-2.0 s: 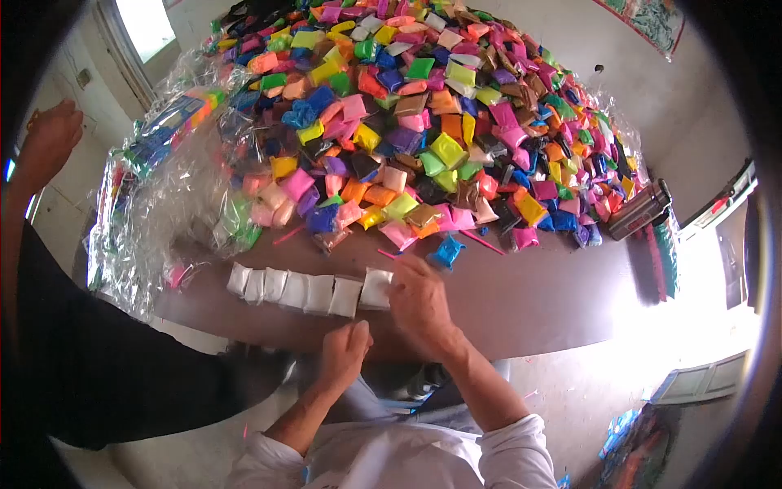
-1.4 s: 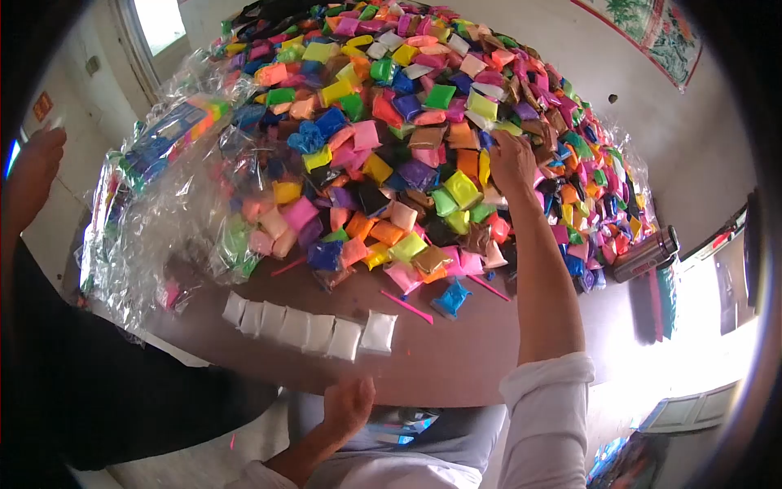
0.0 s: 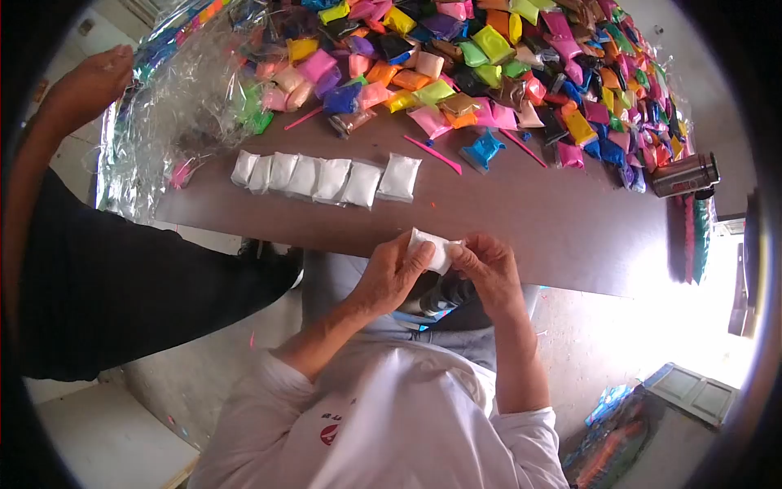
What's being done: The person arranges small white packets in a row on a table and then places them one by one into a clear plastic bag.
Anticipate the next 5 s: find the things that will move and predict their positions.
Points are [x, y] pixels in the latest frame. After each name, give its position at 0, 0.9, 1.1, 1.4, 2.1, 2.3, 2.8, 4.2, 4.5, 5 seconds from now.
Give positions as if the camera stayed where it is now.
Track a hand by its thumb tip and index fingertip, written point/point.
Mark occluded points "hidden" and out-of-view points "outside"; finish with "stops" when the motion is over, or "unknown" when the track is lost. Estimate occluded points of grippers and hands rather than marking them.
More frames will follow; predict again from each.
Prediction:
small white packet: [431, 251] [441, 262] [448, 257] [445, 258] [430, 248] [442, 243] [441, 255] [432, 247] [426, 246] [430, 253]
left hand: [432, 244]/[439, 250] [434, 249]/[445, 261] [445, 246]/[449, 254] [435, 246]/[438, 267] [409, 222]/[421, 265] [394, 216]/[413, 254] [428, 233]/[426, 253] [417, 234]/[426, 253] [409, 226]/[422, 249] [422, 237]/[422, 258]
right hand: [451, 251]/[444, 254] [457, 252]/[448, 259] [471, 246]/[459, 247] [468, 244]/[454, 252] [445, 258]/[452, 239] [460, 247]/[461, 240] [460, 247]/[447, 255] [450, 248]/[436, 253] [444, 253]/[433, 251] [426, 272]/[436, 234]

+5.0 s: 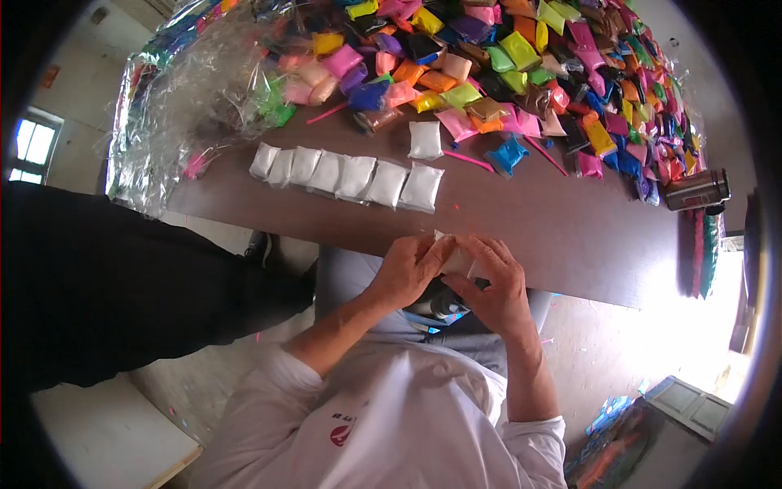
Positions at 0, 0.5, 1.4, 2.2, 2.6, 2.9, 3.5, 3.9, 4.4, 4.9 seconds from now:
small white packet: [456, 257] [434, 238] [458, 247] [460, 251] [453, 259] [458, 251] [447, 187] [427, 192] [406, 185] [403, 185]
left hand: [449, 241]/[446, 262] [416, 214]/[424, 244] [446, 233]/[448, 252] [449, 242]/[450, 251] [450, 250]/[452, 263] [448, 248]/[441, 269] [364, 200]/[372, 228] [350, 197]/[357, 223] stops
right hand: [451, 276]/[464, 238] [494, 259]/[482, 245] [473, 254]/[464, 256] [477, 261]/[465, 261] [449, 278]/[469, 243] [454, 270]/[465, 245] [448, 206]/[468, 190] [426, 219]/[434, 186] [418, 206]/[424, 173] [367, 194]/[355, 169]

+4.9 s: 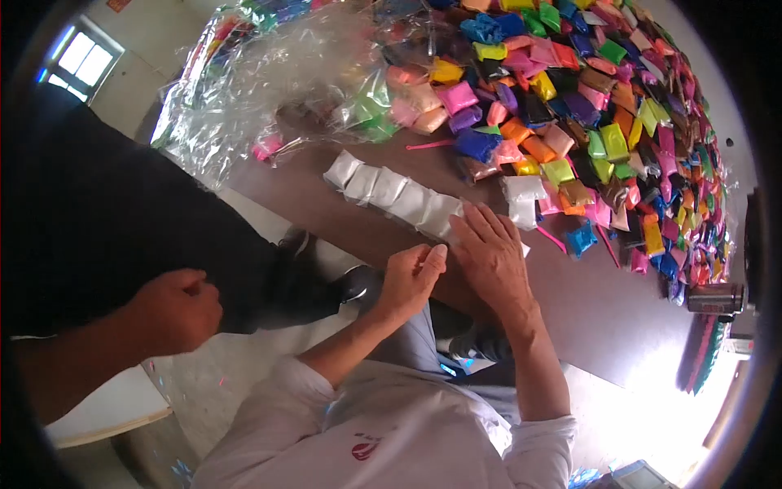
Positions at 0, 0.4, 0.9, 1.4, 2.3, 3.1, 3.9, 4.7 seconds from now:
small white packet: [523, 188] [523, 188] [523, 188] [513, 188] [517, 341] [516, 349] [510, 350] [517, 355]
left hand: [443, 248]/[438, 271] [443, 249]/[440, 269] [445, 251]/[439, 271] [452, 268]/[443, 283] [522, 352]/[516, 347] [529, 344]/[527, 338] [519, 336]/[505, 364] [526, 354]/[524, 352]
right hand: [461, 246]/[459, 220] [456, 252]/[450, 223] [554, 223]/[556, 208] [518, 196]/[522, 170] [543, 330]/[534, 346] [546, 342]/[527, 351] [507, 363]/[526, 344] [542, 357]/[524, 358]

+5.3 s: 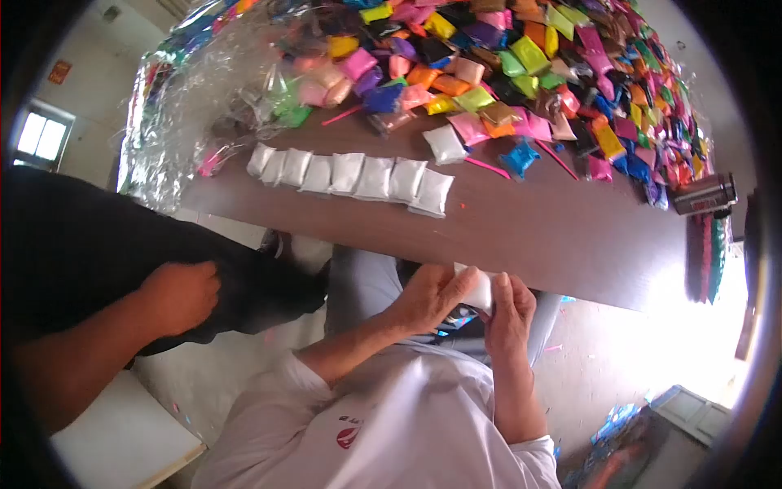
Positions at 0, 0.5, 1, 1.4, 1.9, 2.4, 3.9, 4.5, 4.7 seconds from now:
small white packet: [477, 289] [475, 283] [471, 282] [483, 265] [480, 274] [472, 270] [465, 204] stops
left hand: [477, 273]/[484, 264] [475, 268]/[479, 266] [469, 250]/[475, 284] [461, 248]/[465, 274] [486, 256]/[481, 274] [470, 245]/[470, 270] [362, 186]/[367, 220] [398, 199]/[396, 231] [407, 204]/[407, 235]
right hand: [505, 273]/[486, 287] [505, 271]/[492, 279] [469, 293]/[484, 259] [506, 261]/[489, 261] [512, 269]/[485, 272] [491, 276]/[482, 266] [461, 152]/[445, 134] [461, 153]/[448, 134] [453, 147]/[440, 126]

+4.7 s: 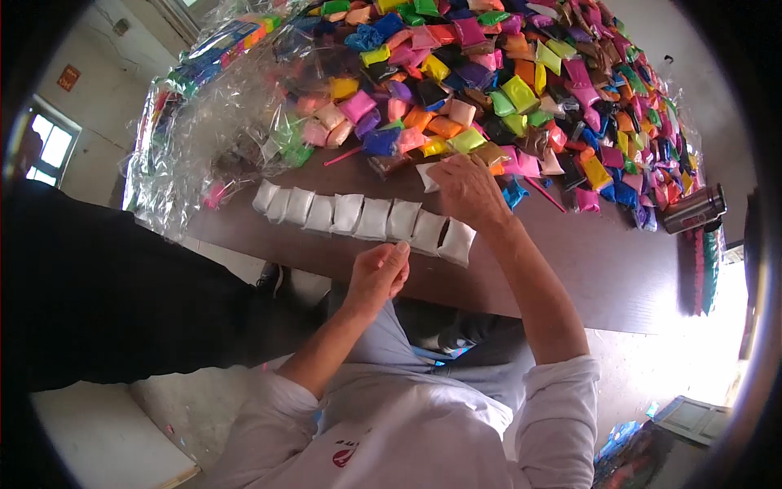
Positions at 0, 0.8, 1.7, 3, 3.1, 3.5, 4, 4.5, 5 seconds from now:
small white packet: [430, 176] [471, 292] [474, 307] [465, 302] [468, 302] [463, 296] [459, 312] [466, 315] [458, 323]
left hand: [403, 245]/[403, 273] [474, 286]/[469, 298] [475, 298]/[477, 308] [472, 290]/[473, 304] [477, 294]/[473, 309] [460, 278]/[459, 310] [444, 284]/[448, 318] [467, 309]/[459, 318] [467, 311]/[466, 323]
right hand: [446, 189]/[434, 169] [494, 289]/[480, 295] [497, 298]/[479, 310] [491, 294]/[480, 297] [495, 294]/[481, 298] [476, 321]/[487, 298] [476, 325]/[486, 312] [491, 313]/[477, 317] [487, 314]/[474, 315]

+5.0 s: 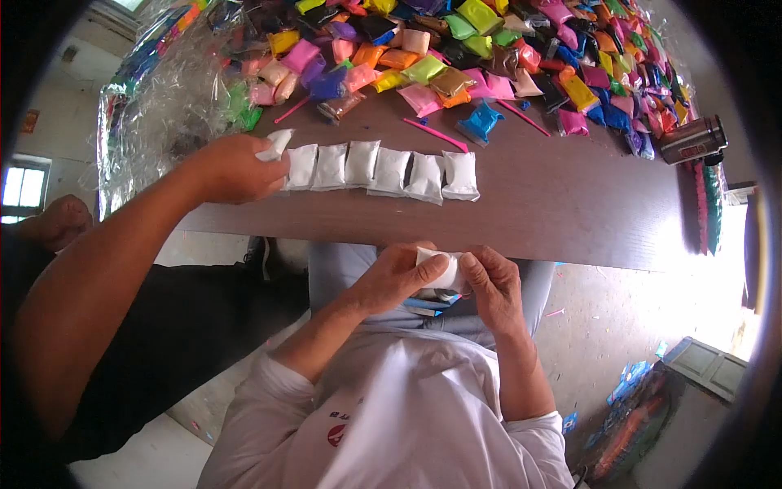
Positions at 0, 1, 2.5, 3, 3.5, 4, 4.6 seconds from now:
small white packet: [441, 270] [451, 263] [439, 277] [455, 281] [459, 289] [447, 288] [446, 293]
left hand: [442, 255]/[445, 269] [442, 248]/[448, 242] [442, 262]/[451, 279] [454, 268]/[453, 266] [457, 265]/[452, 289] [448, 264]/[442, 293] [434, 254]/[442, 295]
right hand: [468, 256]/[454, 260] [472, 253]/[464, 250] [456, 268]/[450, 268] [469, 275]/[463, 279] [481, 280]/[468, 289] [459, 306]/[468, 273] [460, 311]/[454, 291]

